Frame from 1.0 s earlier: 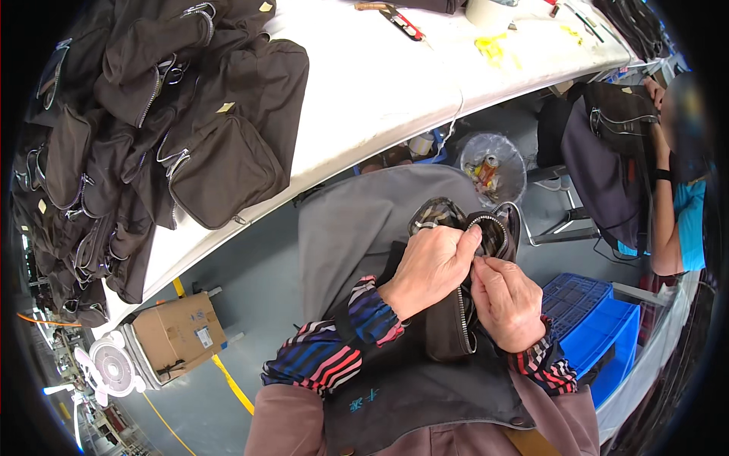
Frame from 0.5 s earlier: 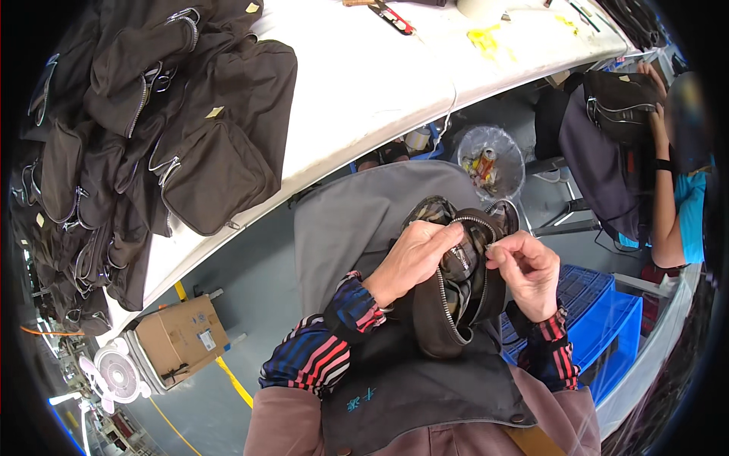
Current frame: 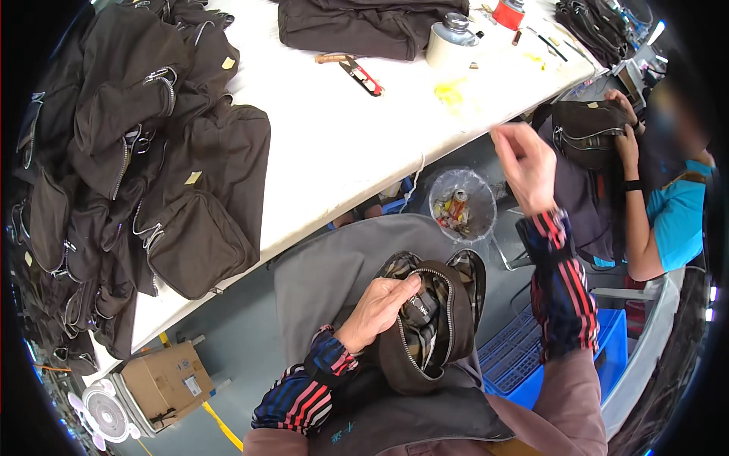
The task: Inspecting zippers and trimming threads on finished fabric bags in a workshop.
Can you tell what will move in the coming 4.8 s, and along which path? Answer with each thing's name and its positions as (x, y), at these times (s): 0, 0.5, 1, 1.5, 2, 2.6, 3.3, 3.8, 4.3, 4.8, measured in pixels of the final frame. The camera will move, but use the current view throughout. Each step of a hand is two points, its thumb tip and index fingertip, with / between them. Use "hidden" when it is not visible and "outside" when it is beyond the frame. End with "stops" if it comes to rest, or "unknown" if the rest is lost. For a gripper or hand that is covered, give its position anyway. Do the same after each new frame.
brown zippered fabric bag with plaid lining: (431, 324) (431, 318) (459, 310) (425, 296) (387, 293) (407, 297) (409, 292) (406, 285) (406, 284) (370, 318)
left hand: (415, 277)/(413, 304) (420, 274)/(411, 298) (440, 325)/(444, 307) (405, 336)/(420, 332) (381, 305)/(404, 290) (386, 302)/(427, 311) (381, 307)/(404, 283) (350, 303)/(385, 280) (329, 295)/(363, 280) (399, 397)/(402, 369)
right hand: (501, 138)/(500, 136) (494, 185)/(496, 176) (457, 278)/(452, 259) (413, 376)/(419, 358) (427, 333)/(443, 327) (449, 318)/(464, 310) (456, 343)/(466, 340) (467, 354)/(488, 332) (479, 311)/(482, 297) (393, 409)/(391, 407)

